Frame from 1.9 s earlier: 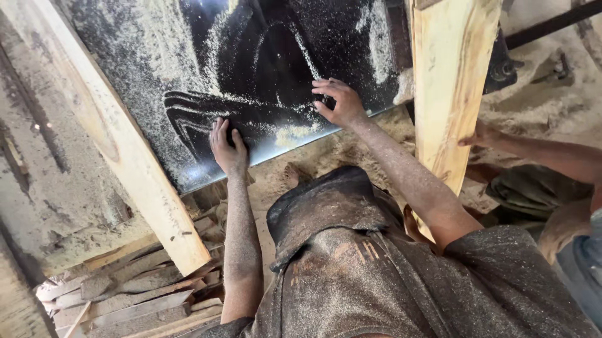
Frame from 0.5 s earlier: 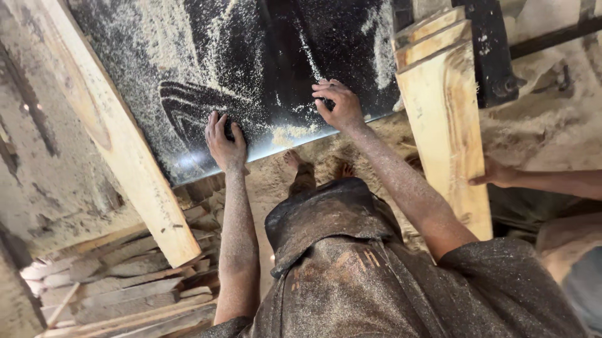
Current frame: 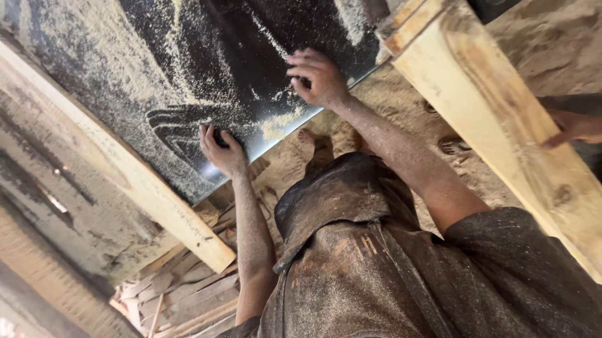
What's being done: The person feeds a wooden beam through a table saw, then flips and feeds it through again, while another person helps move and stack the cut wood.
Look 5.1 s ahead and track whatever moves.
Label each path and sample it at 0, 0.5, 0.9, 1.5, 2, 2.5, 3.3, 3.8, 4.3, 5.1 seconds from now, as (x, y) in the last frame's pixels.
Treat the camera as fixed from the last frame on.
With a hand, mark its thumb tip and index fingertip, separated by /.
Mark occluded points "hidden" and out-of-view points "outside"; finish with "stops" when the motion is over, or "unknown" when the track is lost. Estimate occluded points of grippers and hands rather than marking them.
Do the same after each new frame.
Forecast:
thick wooden beam with bark edge: hidden outside outside outside outside (207, 45) (227, 66) (236, 83) (245, 96) (248, 110)
left hand: (222, 128)/(210, 125) (239, 87)/(209, 78) (209, 42)/(158, 45) (225, 55)/(170, 48) (243, 89)/(207, 81) (200, 12)/(145, 12) (231, 41)/(168, 38) (244, 58)/(182, 55) (254, 72)/(193, 70) (272, 96)/(203, 94)
right hand: (291, 80)/(291, 71) (285, 80)/(287, 63) (291, 82)/(290, 68) (295, 79)/(295, 73) (312, 76)/(310, 70) (207, 37)/(212, 9) (232, 74)/(235, 33) (243, 88)/(244, 49) (253, 101)/(255, 64) (267, 129)/(272, 88)

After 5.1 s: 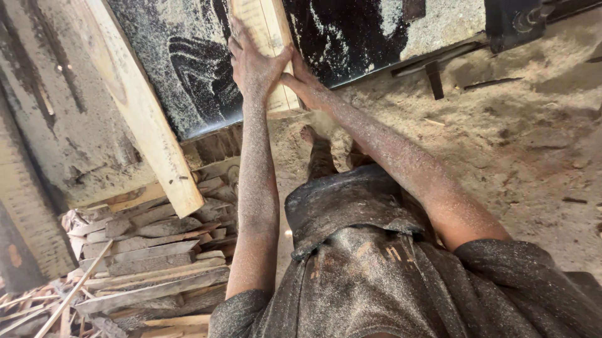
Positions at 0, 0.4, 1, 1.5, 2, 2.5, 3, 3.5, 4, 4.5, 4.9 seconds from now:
thick wooden beam with bark edge: (264, 49) (268, 55) (260, 38) (272, 56) (289, 101) (295, 131) (295, 160) (297, 189) (312, 220) (319, 259) (320, 279)
left hand: (290, 47)/(228, 18) (295, 64)/(234, 36) (243, 99)/(238, 100) (255, 102)/(285, 94) (260, 119)/(294, 111) (263, 140)/(295, 129) (264, 166)/(296, 154) (275, 196)/(301, 185) (285, 228)/(311, 215) (290, 258)/(312, 240) (293, 274)/(316, 259)
right hand: (276, 74)/(293, 43) (279, 93)/(299, 59) (295, 119)/(309, 83) (299, 82)/(270, 94) (292, 110)/(274, 115) (299, 140)/(286, 138) (302, 169)/(290, 165) (308, 212)/(303, 207) (314, 238)/(306, 228) (320, 266)/(310, 257) (329, 287)/(320, 278)

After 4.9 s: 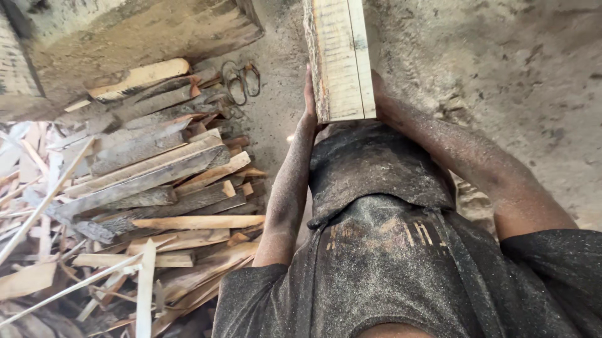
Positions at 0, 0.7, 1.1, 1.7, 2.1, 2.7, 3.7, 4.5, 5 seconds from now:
thick wooden beam with bark edge: (340, 60) (352, 117) (358, 149) (444, 164) (433, 111) outside outside outside outside
left hand: (305, 68)/(331, 65) (320, 124)/(346, 116) (330, 179)/(355, 172) (418, 224)/(443, 213) (410, 174)/(443, 164) (325, 7)/outside outside outside outside
right hand: (351, 68)/(338, 68) (356, 129)/(344, 128) (372, 187)/(362, 182) (470, 212)/(455, 203) (453, 155)/(439, 149) outside outside outside outside

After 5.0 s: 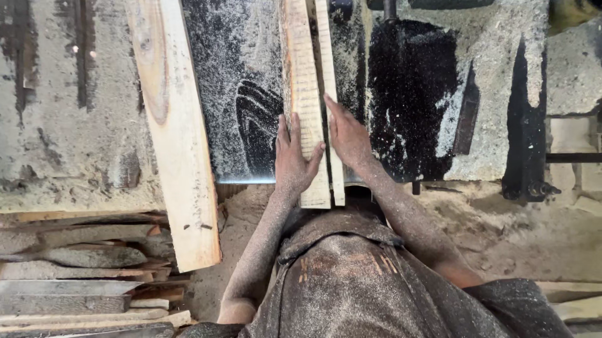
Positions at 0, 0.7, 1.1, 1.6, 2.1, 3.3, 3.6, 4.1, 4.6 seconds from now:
thick wooden beam with bark edge: (304, 101) (305, 93) (304, 84) (300, 69) (302, 87) (304, 87) (304, 86) (303, 85) (304, 81)
thin sawn wooden plank: (329, 99) (336, 93) (334, 85) (332, 61) (335, 85) (336, 95) (337, 92) (336, 92) (336, 87)
right hand: (332, 122)/(328, 99) (332, 126)/(332, 104) (334, 125)/(357, 89) (333, 121)/(345, 91) (334, 122)/(347, 91) (336, 126)/(356, 97) (335, 125)/(355, 95) (336, 127)/(357, 101) (336, 125)/(354, 96)

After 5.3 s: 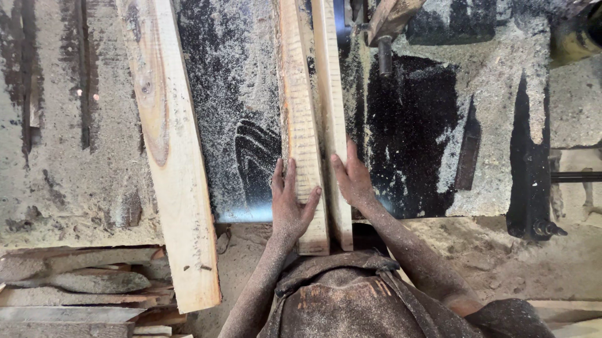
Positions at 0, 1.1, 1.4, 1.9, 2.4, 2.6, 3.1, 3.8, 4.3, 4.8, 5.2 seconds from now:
thick wooden beam with bark edge: (298, 124) (299, 117) (298, 118) (299, 136) stops
thin sawn wooden plank: (332, 124) (344, 107) (343, 109) (334, 132) (328, 133) stops
right hand: (335, 154)/(347, 133) (359, 167)/(387, 152) (360, 165)/(382, 150) (349, 172)/(362, 155) (336, 173)/(347, 151) (336, 173)/(347, 153) (339, 173)/(348, 153) (338, 173)/(347, 154) (339, 172)/(347, 155) (337, 174)/(344, 155) (333, 175)/(347, 154)

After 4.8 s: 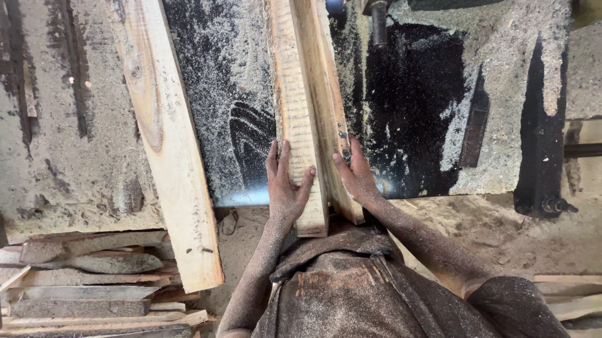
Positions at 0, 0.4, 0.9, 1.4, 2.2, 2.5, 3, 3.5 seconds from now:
thick wooden beam with bark edge: (293, 116) (294, 116) (295, 115) (298, 137) (304, 199) stops
thin sawn wooden plank: (325, 113) (325, 113) (325, 110) (331, 134) (374, 260) (378, 278) (388, 306) (373, 242)
left hand: (312, 169)/(285, 141) (312, 169)/(285, 141) (312, 169)/(283, 142) (310, 163)/(281, 141) (351, 262)/(347, 247) (355, 288)/(338, 259) (380, 267)/(378, 253) (382, 283)/(373, 263)
right hand: (334, 154)/(342, 135) (331, 156)/(346, 134) (331, 160)/(348, 132) (338, 162)/(354, 130) outside/(405, 328) outside outside (405, 311)/(404, 309)

